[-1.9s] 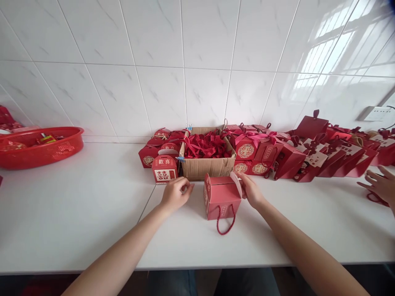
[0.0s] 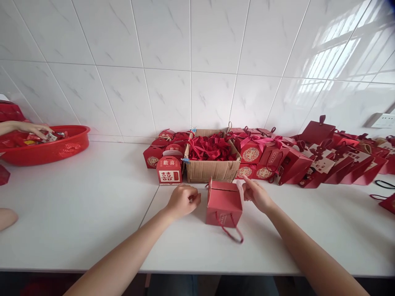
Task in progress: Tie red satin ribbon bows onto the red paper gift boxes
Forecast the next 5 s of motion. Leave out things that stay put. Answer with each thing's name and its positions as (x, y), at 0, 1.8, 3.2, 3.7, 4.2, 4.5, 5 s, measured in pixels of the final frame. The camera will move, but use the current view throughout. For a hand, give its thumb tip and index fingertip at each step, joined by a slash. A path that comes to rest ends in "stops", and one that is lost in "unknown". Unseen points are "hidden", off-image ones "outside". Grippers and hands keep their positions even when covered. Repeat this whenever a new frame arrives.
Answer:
red paper gift box with rope handles: (224, 205) hidden (212, 206) stops
red satin ribbon: hidden hidden hidden hidden (279, 203) (267, 206) (258, 210)
left hand: (198, 197)/(192, 204) (209, 219)/(199, 215) (197, 186)/(189, 198) (180, 160)/(183, 175) (202, 155)/(198, 162) (214, 177)/(212, 181) (213, 191)/(214, 189)

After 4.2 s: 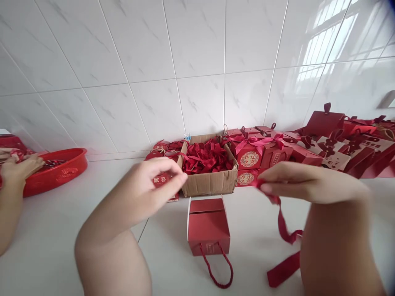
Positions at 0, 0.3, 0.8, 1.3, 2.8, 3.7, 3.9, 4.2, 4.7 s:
red satin ribbon: (285, 232) (270, 233) (261, 238) (261, 239) (253, 240) (237, 230) (232, 230) (231, 220) (222, 227)
left hand: (183, 178)/(178, 187) (202, 200)/(201, 204) (206, 214)/(208, 211) (204, 217)/(209, 214) (217, 207)/(208, 214) (201, 176)/(196, 186) (190, 176)/(184, 189) (187, 173)/(181, 188) (198, 218)/(178, 228)
right hand: (259, 183)/(272, 196) (241, 202)/(260, 205) (237, 208)/(248, 215) (237, 207)/(249, 213) (228, 213)/(243, 214) (215, 165)/(203, 171) (201, 161)/(193, 187) (198, 165)/(200, 189) (216, 159)/(219, 178)

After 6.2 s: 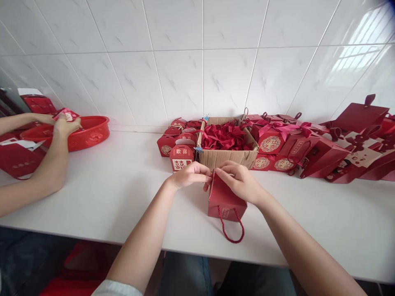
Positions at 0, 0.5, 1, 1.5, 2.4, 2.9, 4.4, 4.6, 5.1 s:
red satin ribbon: (212, 175) (246, 183) (226, 177) (228, 166) (237, 164) (233, 165) (238, 170) stops
left hand: (213, 181)/(210, 186) (200, 130)/(199, 139) (177, 111)/(178, 122) (182, 101)/(188, 98) (215, 101)/(209, 95) (220, 105)/(219, 87) (212, 108)/(216, 92) (210, 106)/(214, 92) (215, 109)/(215, 93)
right hand: (217, 170)/(218, 184) (254, 219)/(243, 221) (300, 170)/(289, 170) (272, 124)/(270, 137) (269, 116)/(256, 124) (265, 116)/(259, 120) (316, 97)/(309, 99) (317, 96)/(310, 100) (313, 97)/(306, 100)

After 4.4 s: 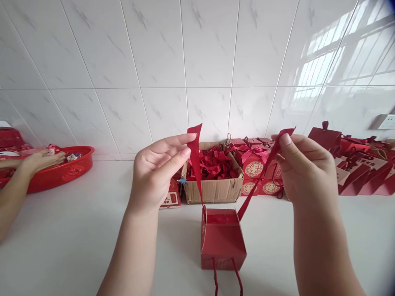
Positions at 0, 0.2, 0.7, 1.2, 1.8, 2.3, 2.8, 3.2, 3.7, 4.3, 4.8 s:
left hand: (189, 151)/(192, 136) (187, 150)/(190, 138) (192, 152)/(191, 138) (198, 152)/(197, 139) (199, 157)/(198, 137) (199, 156)/(199, 137) (202, 156)/(202, 153) (205, 158)/(209, 150) (224, 161)/(219, 154) (232, 160)/(229, 146) (228, 161)/(229, 160)
right hand: (283, 138)/(277, 139) (283, 137)/(279, 140) (280, 139)/(275, 140) (276, 143)/(287, 140) (268, 149)/(282, 128) (267, 152)/(279, 128) (265, 150)/(292, 117) (259, 150)/(263, 143) (249, 158)/(251, 140) (239, 161)/(239, 145) (230, 160)/(223, 151)

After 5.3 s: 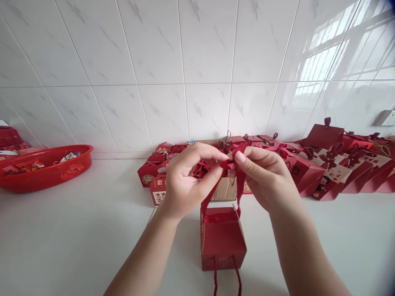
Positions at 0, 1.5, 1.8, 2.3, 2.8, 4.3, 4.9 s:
red paper gift box with rope handles: (222, 239) (222, 239) (222, 239) (222, 239) (222, 239) (224, 248) (227, 252)
red satin ribbon: (221, 215) (224, 178) (222, 209) (222, 214) (221, 220) (223, 229) (221, 224)
left hand: (224, 166)/(228, 158) (197, 195)/(216, 174) (149, 229)/(174, 201) (138, 260)/(155, 235) (138, 266)/(150, 244) (207, 231)/(193, 240) (191, 226)/(187, 220)
right hand: (238, 156)/(234, 168) (260, 168)/(261, 178) (282, 203)/(284, 210) (295, 228)/(291, 231) (303, 236)/(299, 242) (234, 229)/(250, 235) (263, 221)/(267, 225)

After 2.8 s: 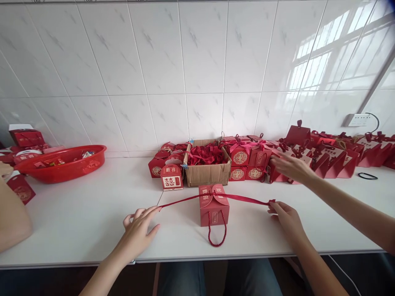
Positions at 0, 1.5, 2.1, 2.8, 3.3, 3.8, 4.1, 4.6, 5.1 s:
left hand: (155, 223)/(162, 212) (203, 196)/(193, 204) (192, 194)/(189, 193) (184, 180)/(187, 180) (198, 156)/(197, 156) (211, 141)/(211, 143) (213, 135)/(212, 134) (217, 133)/(215, 131) (212, 193)/(203, 191)
right hand: (270, 201)/(269, 207) (220, 194)/(232, 200) (240, 187)/(244, 193) (243, 182)/(239, 185) (232, 156)/(237, 163) (226, 143)/(228, 152) (224, 139)/(224, 149) (222, 137)/(219, 146) (233, 169)/(244, 170)

